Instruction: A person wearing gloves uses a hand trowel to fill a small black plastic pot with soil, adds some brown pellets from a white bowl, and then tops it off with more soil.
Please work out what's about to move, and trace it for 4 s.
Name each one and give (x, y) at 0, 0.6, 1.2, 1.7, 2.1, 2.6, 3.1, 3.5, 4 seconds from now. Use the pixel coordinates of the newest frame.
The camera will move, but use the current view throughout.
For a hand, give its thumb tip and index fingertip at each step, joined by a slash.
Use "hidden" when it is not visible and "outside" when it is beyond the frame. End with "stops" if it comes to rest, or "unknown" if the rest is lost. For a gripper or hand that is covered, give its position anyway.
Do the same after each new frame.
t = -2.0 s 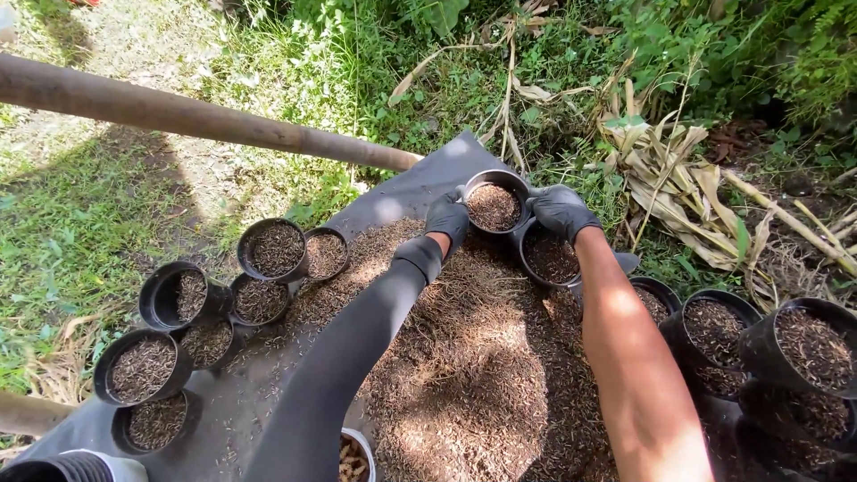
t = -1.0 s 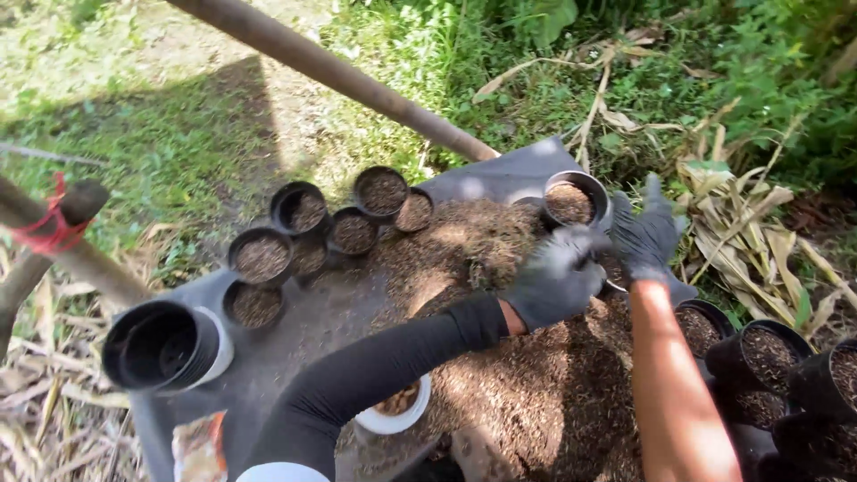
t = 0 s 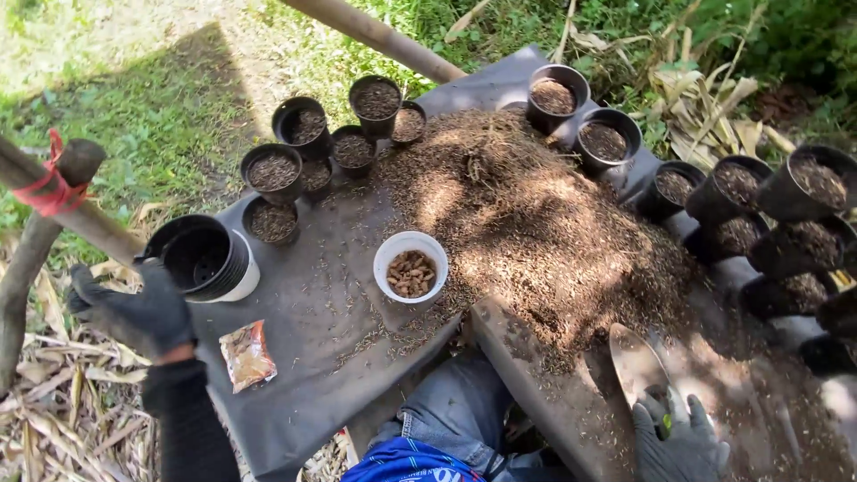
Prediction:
black plastic pot with drainage holes: (190, 256) (182, 259) (270, 277) (521, 341) (539, 330) (539, 333) (557, 343) stops
left hand: (145, 262)/(93, 268) (161, 251)/(141, 256) (227, 254)/(228, 226) (501, 308)/(515, 298) (537, 296)/(537, 286) (522, 299)/(521, 270) (532, 318)/(539, 288) (531, 325)/(545, 292) (567, 396)/(536, 290)

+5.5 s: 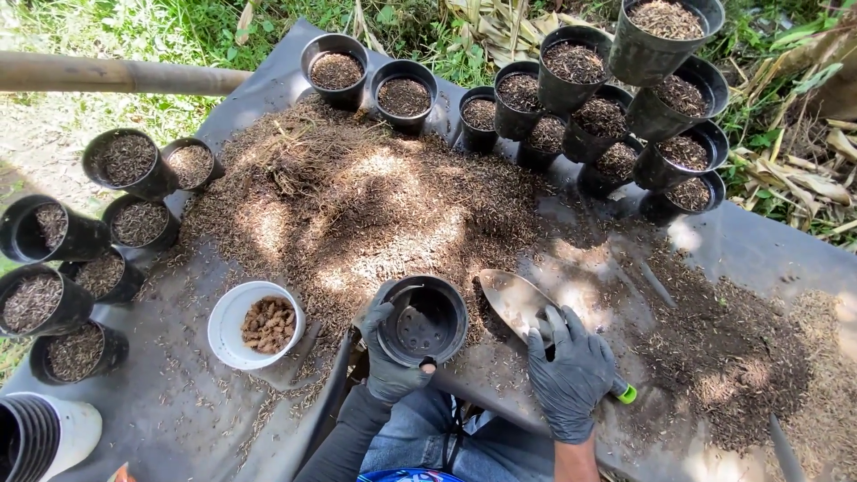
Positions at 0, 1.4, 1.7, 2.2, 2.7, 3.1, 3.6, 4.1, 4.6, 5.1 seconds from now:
hand trowel with grey and green handle: (546, 331) (552, 333) (554, 334) (562, 325) (548, 324) (596, 356) (534, 301) (532, 304) (551, 304) (552, 311)
right hand: (532, 329)/(554, 308) (540, 343)/(565, 306) (542, 356)/(572, 314) (618, 376)/(632, 340) (545, 329)/(547, 315) (604, 352)/(601, 343) (541, 307)/(546, 296) (535, 309)/(546, 288) (558, 319)/(568, 290) (571, 320)/(568, 287)

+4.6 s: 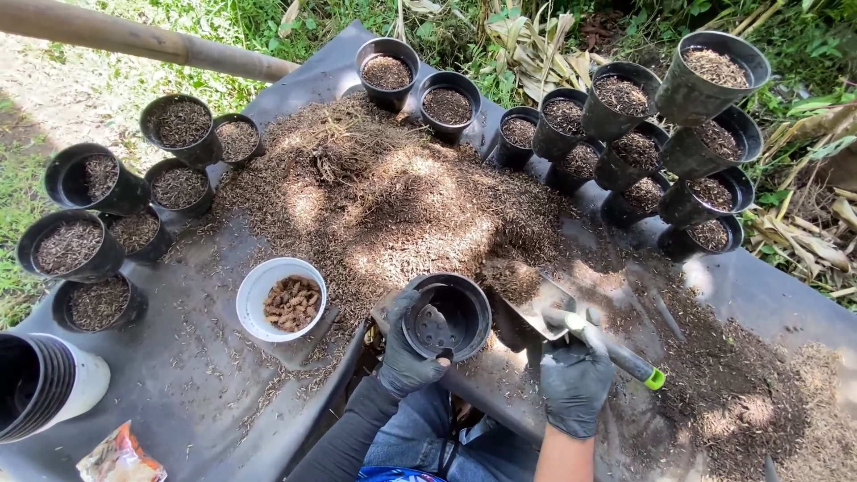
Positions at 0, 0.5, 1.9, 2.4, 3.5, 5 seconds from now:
hand trowel with grey and green handle: (568, 321) (573, 325) (606, 329) (559, 316) (535, 329) (587, 338)
right hand: (575, 336)/(587, 309) (594, 335)/(592, 305) (605, 330)/(627, 325) (563, 317)/(546, 307) (548, 326)/(557, 316) (587, 337)/(606, 334)

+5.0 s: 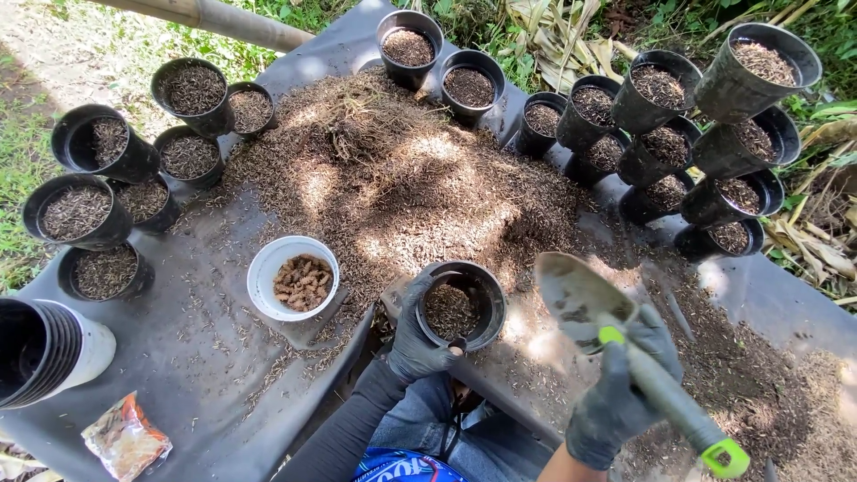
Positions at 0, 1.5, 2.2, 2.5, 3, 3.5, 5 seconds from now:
hand trowel with grey and green handle: (611, 336) (585, 325) (572, 336) (528, 335) (504, 326) (619, 320) (584, 320)
right hand: (611, 334)/(630, 333) (609, 326)/(604, 311) (583, 328)/(596, 326) (524, 331)/(529, 324) (498, 328)/(504, 318) (625, 321)/(642, 316) (613, 319)/(602, 306)

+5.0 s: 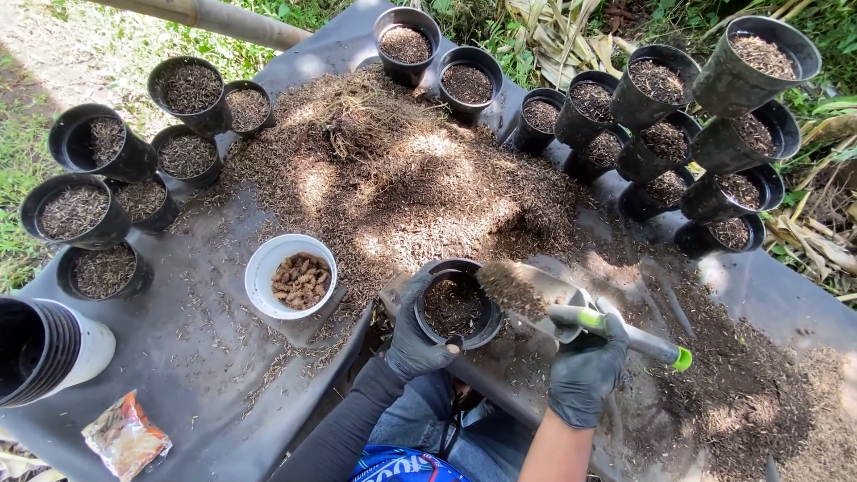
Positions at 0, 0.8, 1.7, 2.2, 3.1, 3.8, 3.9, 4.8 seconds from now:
hand trowel with grey and green handle: (583, 317) (557, 321) (554, 322) (583, 336) (553, 341) (624, 321) (615, 312) (583, 321)
right hand: (612, 316)/(601, 303) (577, 314)/(581, 301) (571, 315)/(578, 300) (602, 329)/(614, 312) (560, 338)/(582, 321) (644, 317)/(652, 312) (633, 305)/(637, 301) (620, 319)/(611, 312)

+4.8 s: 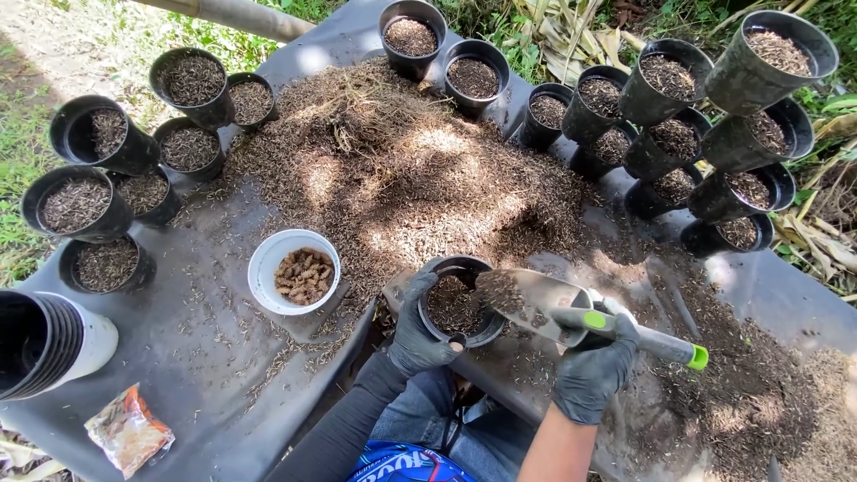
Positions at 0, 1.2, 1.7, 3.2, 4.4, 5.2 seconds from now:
hand trowel with grey and green handle: (588, 320) (597, 345) (520, 321) (602, 322) (514, 326) (578, 312)
right hand: (626, 319)/(616, 311) (619, 338)/(627, 335) (523, 312)/(520, 319) (636, 324)/(634, 308) (517, 318)/(523, 308) (595, 325)/(603, 308)

